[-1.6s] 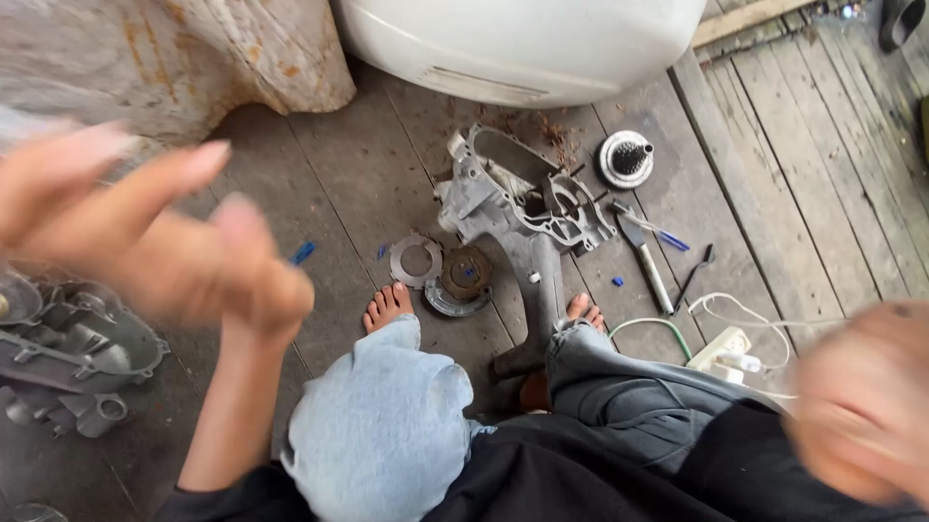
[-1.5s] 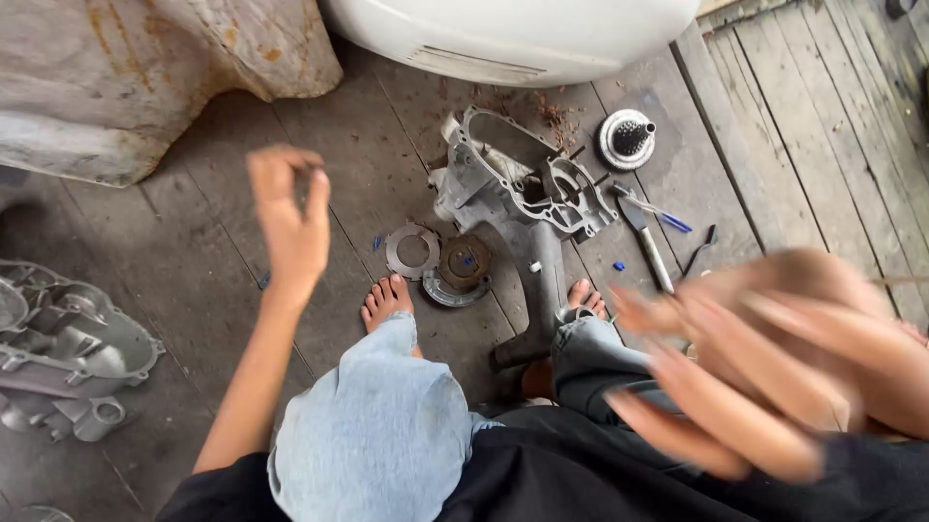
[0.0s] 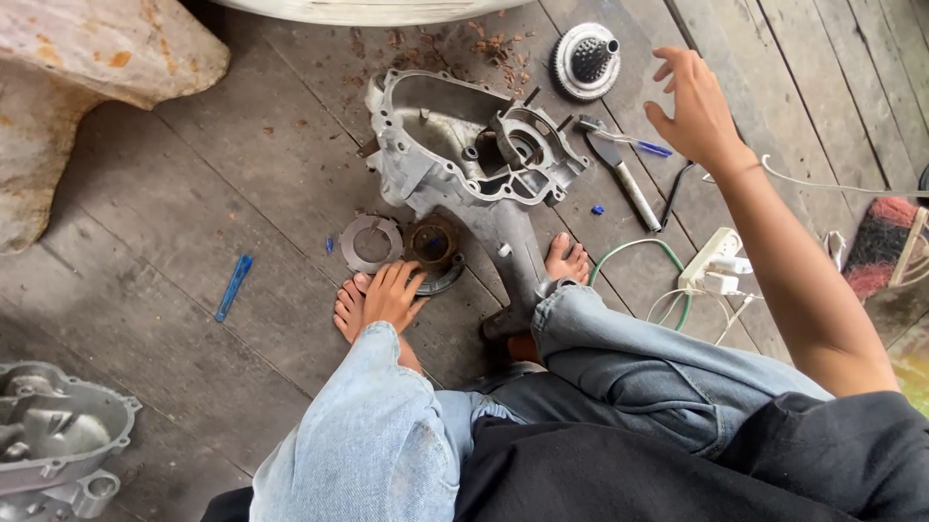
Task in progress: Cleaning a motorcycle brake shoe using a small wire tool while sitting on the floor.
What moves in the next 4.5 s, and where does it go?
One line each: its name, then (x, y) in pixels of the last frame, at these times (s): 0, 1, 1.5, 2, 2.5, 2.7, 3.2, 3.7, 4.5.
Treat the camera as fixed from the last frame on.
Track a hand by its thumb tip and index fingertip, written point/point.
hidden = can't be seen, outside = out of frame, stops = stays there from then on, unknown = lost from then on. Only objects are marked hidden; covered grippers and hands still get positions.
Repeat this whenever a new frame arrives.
curved grey metal brake shoe: (434, 283) (383, 252) (283, 282) outside outside outside outside (440, 416) (484, 397)
small thin wire tool: hidden hidden hidden hidden hidden hidden hidden (551, 255) (468, 392)
left hand: (420, 294)/(421, 271) (376, 277)/(370, 265) (292, 287)/(297, 274) (11, 495)/(48, 420) outside/(61, 499) outside/(135, 506) outside/(343, 468) outside/(456, 436) (449, 491)/(491, 411)
right hand: (653, 105)/(656, 53) (659, 164)/(659, 143) (556, 127)/(542, 105) (376, 245)/(365, 243) (365, 234)/(358, 232) (366, 244)/(364, 239) (355, 257)/(346, 241) (554, 276)/(535, 216) (523, 392)/(489, 380)

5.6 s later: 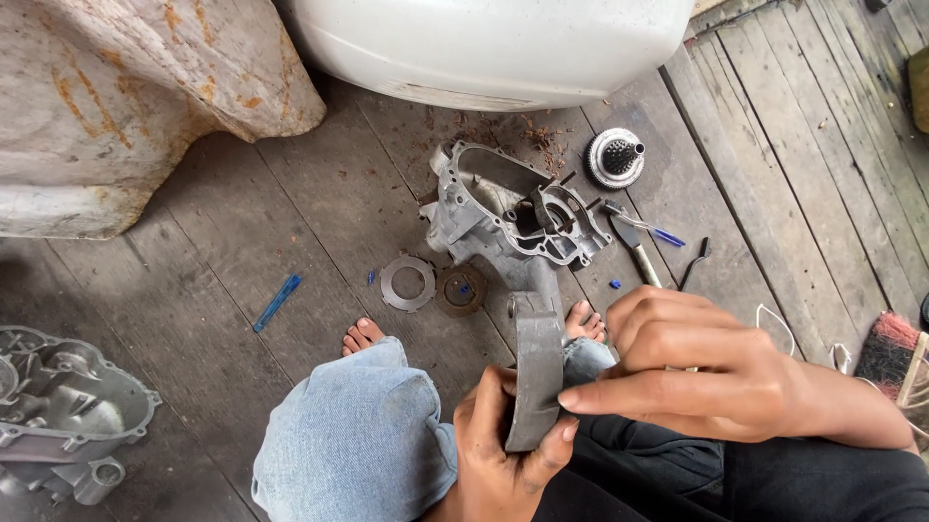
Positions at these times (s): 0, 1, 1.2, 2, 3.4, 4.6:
curved grey metal brake shoe: (537, 370) (578, 402) (580, 394) (533, 386) stops
small thin wire tool: (553, 406) (620, 372) (620, 384) (576, 404) (558, 415) (554, 402)
left hand: (574, 424)/(540, 403) (614, 464)/(572, 430) (602, 438)/(579, 419) (567, 429)/(568, 405) (571, 430)/(559, 402) (566, 425)/(555, 388)
right hand: (600, 400)/(582, 391) (661, 368)/(651, 354) (660, 377)/(647, 364) (614, 404)/(608, 386) (580, 409)/(584, 414) (575, 403)/(579, 402)

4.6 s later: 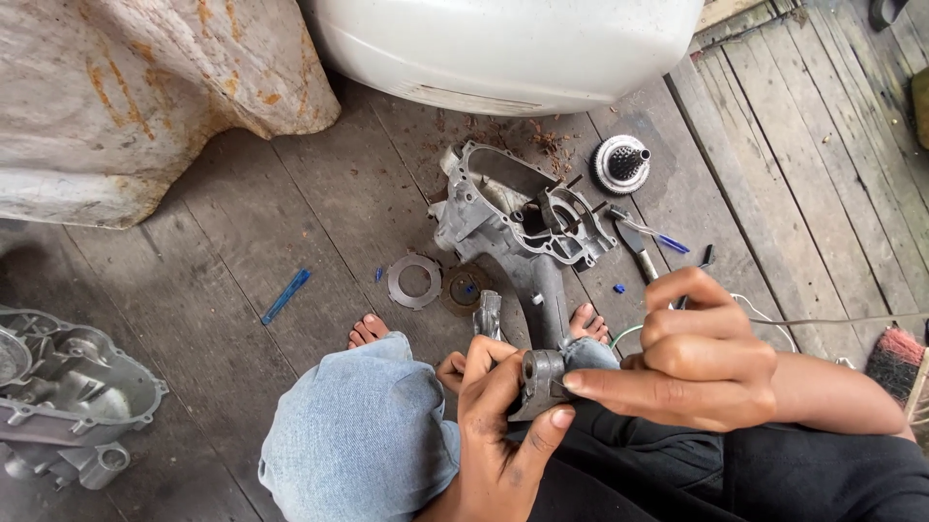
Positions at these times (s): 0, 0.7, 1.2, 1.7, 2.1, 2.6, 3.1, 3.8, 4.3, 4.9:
left hand: (570, 412)/(560, 380) (569, 417)/(560, 384) (560, 404)/(545, 395) (562, 402)/(545, 394) (566, 409)/(562, 381) (565, 416)/(562, 389) (565, 414)/(560, 383) (571, 415)/(562, 393) (566, 413)/(557, 396) (566, 414)/(552, 400)

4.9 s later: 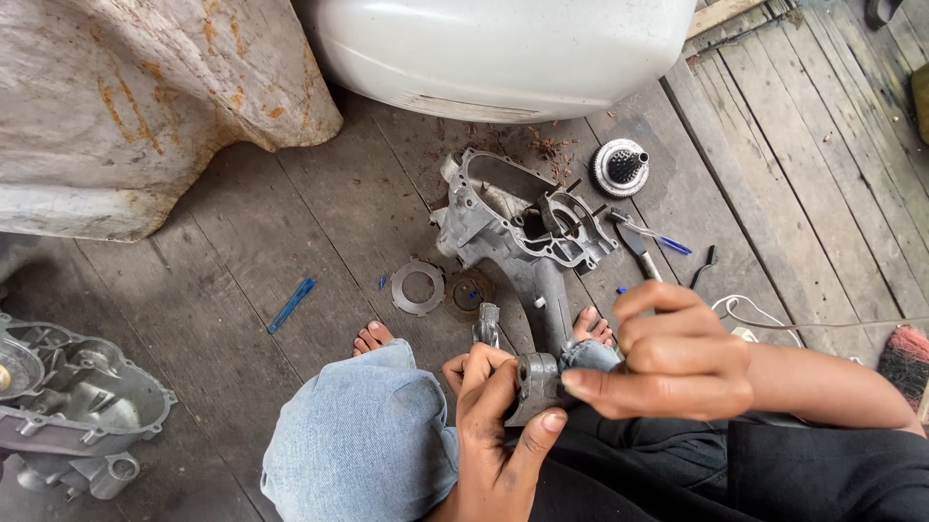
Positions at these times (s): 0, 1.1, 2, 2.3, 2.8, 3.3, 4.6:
curved grey metal brake shoe: (530, 381) (540, 396) (539, 399) (539, 399) (532, 397) (521, 397) (524, 386)
small thin wire tool: (559, 389) (568, 410) (566, 438) (567, 428) (559, 406) (579, 426) (554, 404)
left hand: (562, 415)/(549, 402) (578, 432)/(577, 405) (572, 436)/(570, 409) (570, 437)/(570, 408) (563, 434)/(564, 397) (552, 434)/(554, 407) (561, 415)/(552, 396)
right hand: (578, 392)/(581, 396) (589, 407)/(585, 399) (600, 450)/(581, 428) (593, 432)/(579, 410) (572, 397)/(577, 397) (585, 419)/(590, 416) (578, 391)/(564, 400)

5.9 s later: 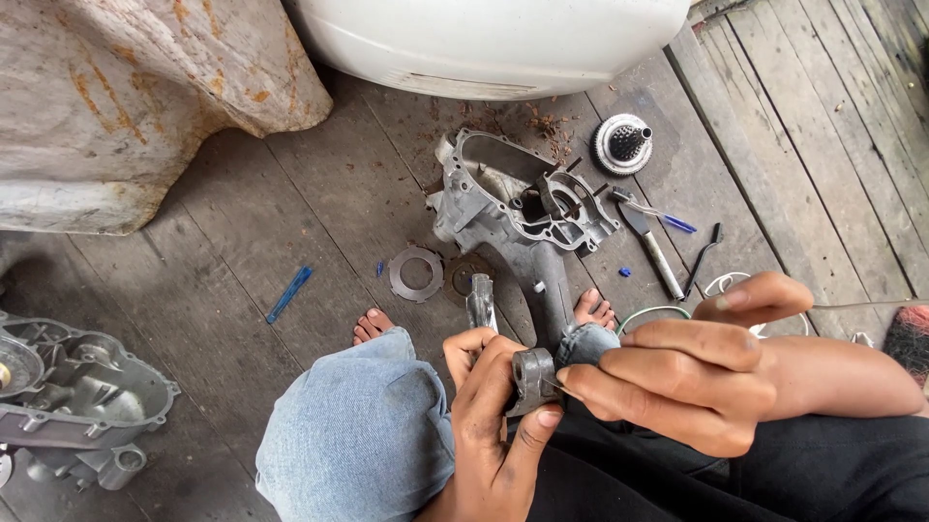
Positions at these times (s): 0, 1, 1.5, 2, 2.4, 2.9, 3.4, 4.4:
right hand: (580, 374)/(574, 376) (582, 390)/(576, 395) (575, 382)/(569, 393) (572, 381)/(564, 381) stops

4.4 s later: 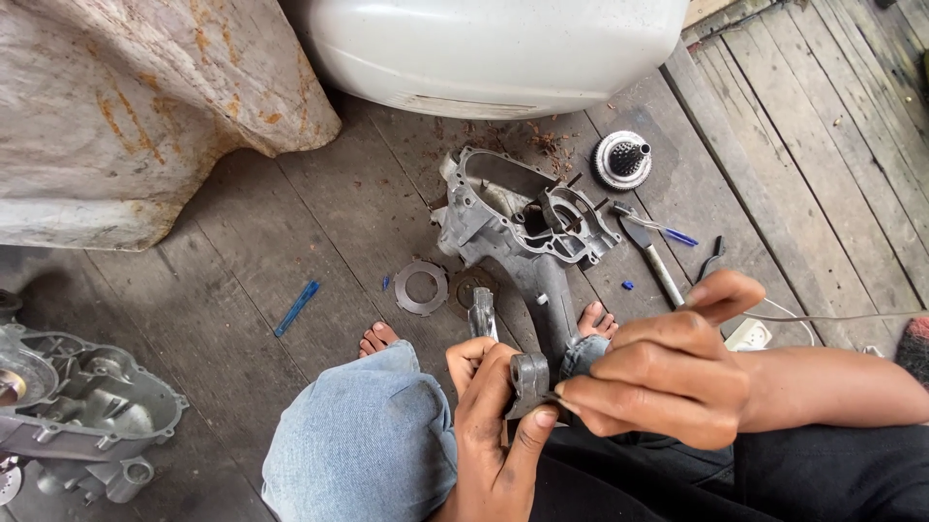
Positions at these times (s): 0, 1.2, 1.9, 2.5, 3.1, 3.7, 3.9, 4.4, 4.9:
curved grey metal brake shoe: (524, 377) (529, 378) (537, 372) (536, 391) (544, 401) (551, 402) (555, 402) (520, 360) (518, 367)
small thin wire tool: (556, 399) (559, 394) (549, 398) (562, 373) (565, 377) (561, 379) (566, 379) (562, 364) (551, 410)
left hand: (551, 404)/(550, 395) (557, 404)/(554, 398) (556, 396)/(548, 386) (592, 420)/(561, 395) (589, 413)/(574, 393) (586, 418)/(574, 396) (586, 419)/(581, 393) (563, 417)/(555, 349) (538, 390)/(549, 338)
right hand: (573, 375)/(564, 386) (577, 383)/(570, 378) (562, 379)/(560, 389) (571, 380)/(577, 373) (572, 382)/(574, 377) (570, 378)/(573, 371) (576, 381)/(578, 373) (576, 366)/(571, 353) (567, 409)/(561, 397)

